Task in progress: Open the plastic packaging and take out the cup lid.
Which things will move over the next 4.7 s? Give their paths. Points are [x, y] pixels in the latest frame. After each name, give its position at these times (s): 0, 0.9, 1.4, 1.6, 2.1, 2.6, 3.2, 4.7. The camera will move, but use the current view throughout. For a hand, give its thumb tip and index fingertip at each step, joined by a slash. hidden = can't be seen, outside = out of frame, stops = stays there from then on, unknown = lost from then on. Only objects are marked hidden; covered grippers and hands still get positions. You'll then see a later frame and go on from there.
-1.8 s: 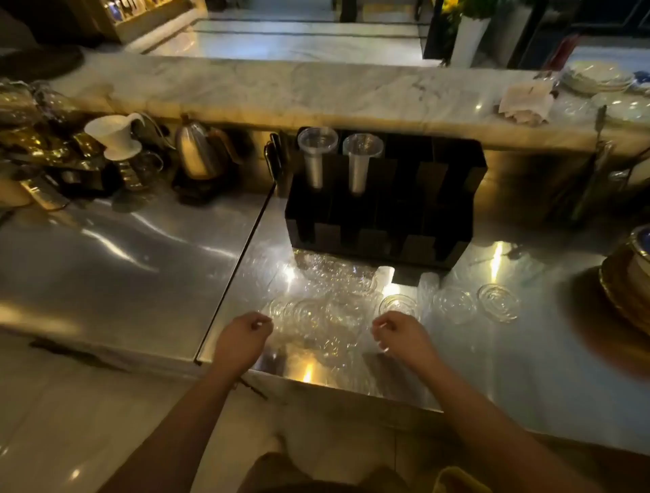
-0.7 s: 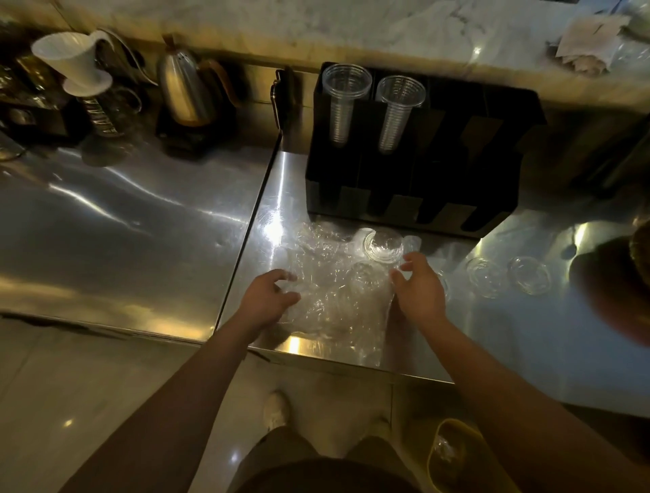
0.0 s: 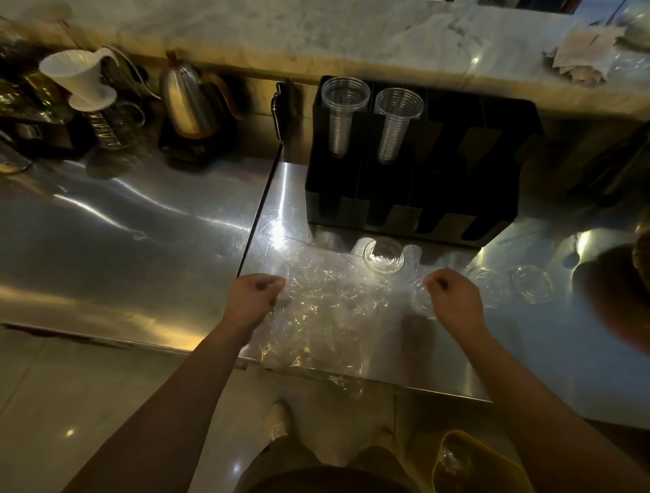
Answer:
clear plastic packaging bag: [325, 315] [337, 331] [335, 322] [334, 321] [333, 322] [331, 306] [331, 305] [360, 292]
stack of clear cup lids: [327, 330] [342, 349] [342, 345] [342, 348] [341, 345] [328, 334] [327, 328] [332, 319]
stack of clear cup lids: [295, 325] [311, 343] [306, 340] [303, 341] [304, 340] [294, 333] [299, 321] hidden
left hand: [285, 282]/[287, 281] [315, 292]/[330, 294] [315, 273]/[327, 280] [309, 272]/[320, 277] [323, 276]/[326, 274] [292, 273]/[303, 273] [300, 285]/[300, 263] [328, 262]/[324, 241]
right hand: [430, 279]/[425, 283] [314, 276]/[319, 277] [343, 253]/[341, 268] [349, 249]/[342, 259] [324, 280]/[327, 274] [394, 237]/[385, 237] [407, 269]/[404, 270] [439, 275]/[440, 260]

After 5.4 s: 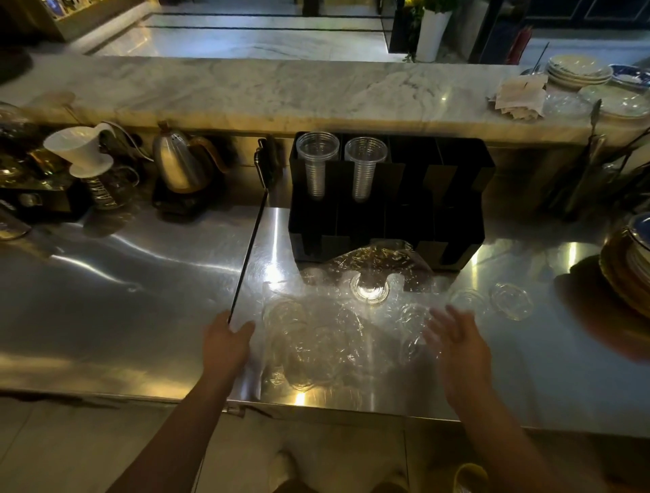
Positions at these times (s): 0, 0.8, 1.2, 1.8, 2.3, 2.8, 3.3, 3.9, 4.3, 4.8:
clear plastic packaging bag: [340, 325] [326, 326] [307, 328] [294, 335] [291, 337] [288, 330] [289, 335] [284, 345] [281, 348] [287, 350]
stack of clear cup lids: [310, 354] [316, 333] [304, 338] [293, 340] [306, 340] [312, 339] [315, 339] [306, 331] [309, 332] [313, 329]
stack of clear cup lids: [289, 320] [291, 312] [276, 311] [271, 306] [283, 302] [291, 302] [287, 303] [279, 304] [280, 304] [285, 306]
left hand: [252, 323]/[244, 316] [269, 328]/[269, 327] [246, 319]/[245, 318] [234, 309]/[231, 305] [238, 294]/[234, 291] [215, 305]/[208, 300] [249, 324]/[230, 283] [280, 331]/[257, 293] [282, 335]/[262, 287] [288, 314]/[273, 298]
right hand: [449, 314]/[437, 310] [322, 377]/[325, 377] [329, 382]/[329, 379] [347, 323]/[360, 310] [359, 334]/[353, 331] [361, 328]/[360, 327] [356, 321]/[356, 317] [320, 349]/[320, 310] [313, 352]/[313, 307] [318, 348]/[325, 324]

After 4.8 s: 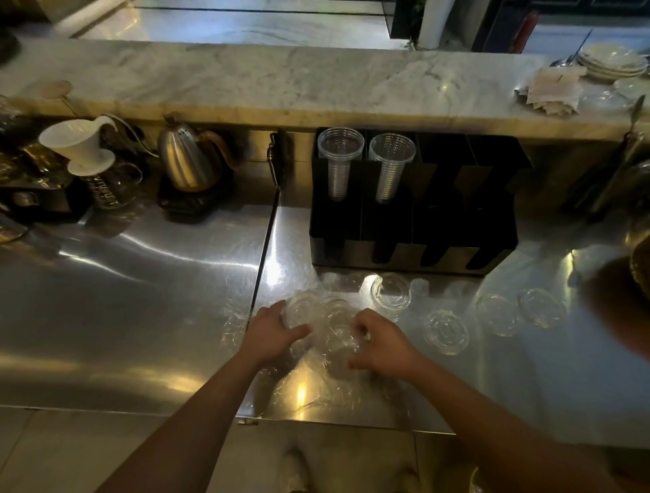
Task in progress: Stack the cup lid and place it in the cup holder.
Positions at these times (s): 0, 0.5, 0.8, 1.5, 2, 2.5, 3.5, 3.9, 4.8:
clear plastic packaging bag: [310, 361] [312, 362] [309, 361] [307, 343] stops
stack of clear cup lids: [343, 344] [352, 341] [364, 348] [396, 298] [355, 293] [345, 287] [362, 250] [348, 231] [329, 223]
stack of clear cup lids: [308, 315] [317, 314] [319, 315] [351, 326] stops
left hand: [315, 326]/[294, 306] [311, 327]/[293, 307] [306, 329]/[289, 307] [326, 298]/[312, 270] [345, 293]/[336, 266] [340, 278]/[337, 253] [360, 241]/[355, 228] [321, 256]/[314, 239] [323, 312]/[316, 290]
right hand: [347, 362]/[354, 336] [353, 356]/[358, 329] [360, 347]/[361, 324] [401, 293]/[396, 281] [365, 278]/[363, 270] [348, 285]/[357, 265] [356, 284]/[358, 216] [344, 257]/[349, 194] [328, 249]/[330, 200]

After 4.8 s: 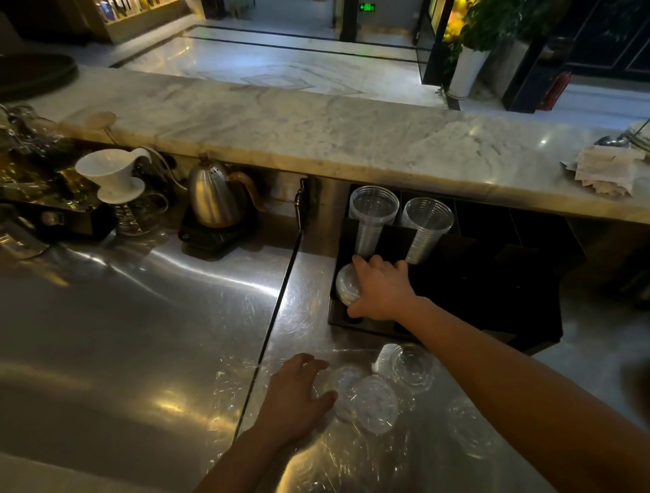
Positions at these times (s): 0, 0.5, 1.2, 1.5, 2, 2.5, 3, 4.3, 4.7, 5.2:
clear plastic packaging bag: [320, 427] [320, 427] [320, 427] [320, 427] [320, 427] [320, 427] [320, 427] [322, 452] stops
stack of clear cup lids: [352, 285] [351, 286] [349, 296] [345, 300] [354, 301] stops
stack of clear cup lids: [363, 399] [363, 399] [363, 399] [363, 399] [363, 399] [363, 399] [363, 399] [338, 408] [334, 408] [332, 412]
left hand: [336, 390]/[330, 359] [338, 394]/[332, 362] [341, 396]/[334, 366] [342, 396]/[334, 367] [342, 399]/[333, 367] [325, 400]/[316, 359] [314, 419]/[298, 375] [315, 425]/[305, 383] [310, 422]/[304, 383] [304, 416]/[305, 386]
right hand: [349, 314]/[355, 259] [353, 315]/[351, 263] [354, 317]/[349, 272] [344, 326]/[348, 272] [345, 325]/[355, 283] [377, 332]/[373, 322] [428, 477]/[426, 464] [344, 424]/[348, 381] [331, 422]/[338, 366] [324, 428]/[331, 378]

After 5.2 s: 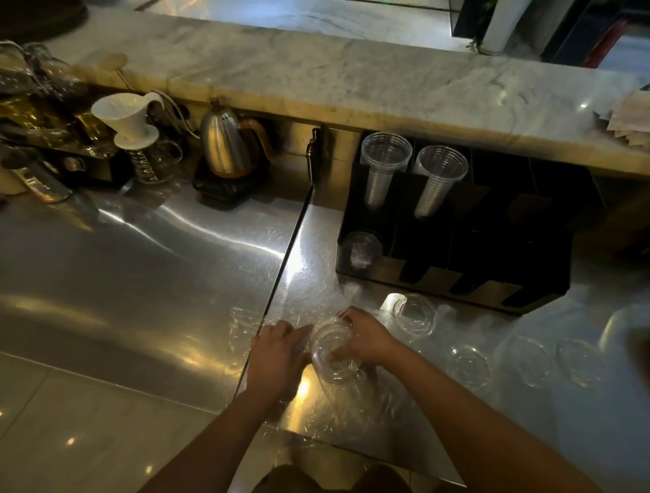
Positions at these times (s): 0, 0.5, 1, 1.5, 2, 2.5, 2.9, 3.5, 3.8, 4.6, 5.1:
clear plastic packaging bag: [320, 376] [308, 372] [290, 352] [222, 314] [231, 307] [222, 309] stops
stack of clear cup lids: [335, 350] [339, 343] [373, 343] [376, 321] [372, 311] [375, 306] [368, 309] [366, 299] [366, 296] [364, 280] [368, 228]
left hand: [309, 350]/[310, 325] [309, 352]/[303, 328] [282, 329]/[285, 320] [220, 293]/[217, 286] [235, 298]/[217, 279] [371, 297]/[357, 271] [356, 290]/[357, 280] [366, 288]/[363, 274] [375, 290]/[365, 271] [360, 261]/[373, 258] [329, 281]/[328, 267]
right hand: [327, 361]/[336, 320] [332, 356]/[341, 319] [367, 359]/[372, 316] [367, 332]/[377, 298] [362, 322]/[375, 289] [367, 307]/[378, 277] [363, 299]/[370, 288] [356, 332]/[365, 261] [355, 335]/[360, 256] [354, 315]/[361, 241] [357, 261]/[369, 195]

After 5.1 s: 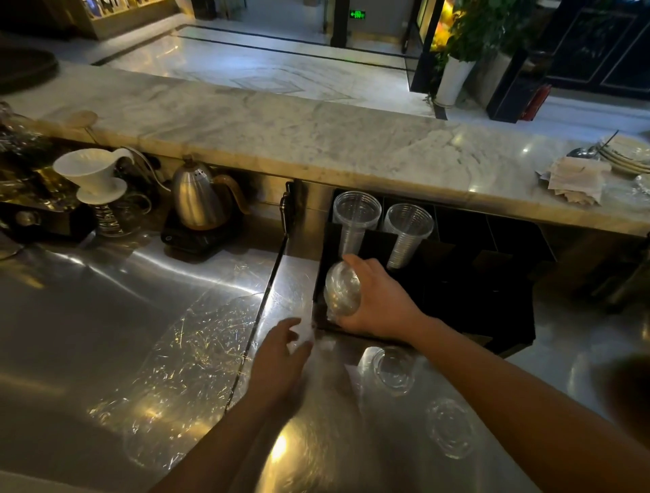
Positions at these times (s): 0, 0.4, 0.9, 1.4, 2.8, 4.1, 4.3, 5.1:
left hand: [306, 342]/[304, 326] [305, 386]/[295, 356] [305, 390]/[295, 360] [304, 389]/[295, 359] [304, 389]/[296, 357] [312, 378]/[307, 361] [358, 380]/[352, 359] [402, 385]/[380, 352]
right hand: [334, 322]/[343, 253] [331, 318]/[332, 255] [332, 318]/[334, 259] [328, 317]/[339, 263] [331, 311]/[335, 289] [394, 363]/[391, 351] [447, 434]/[446, 417] [449, 441]/[466, 420]

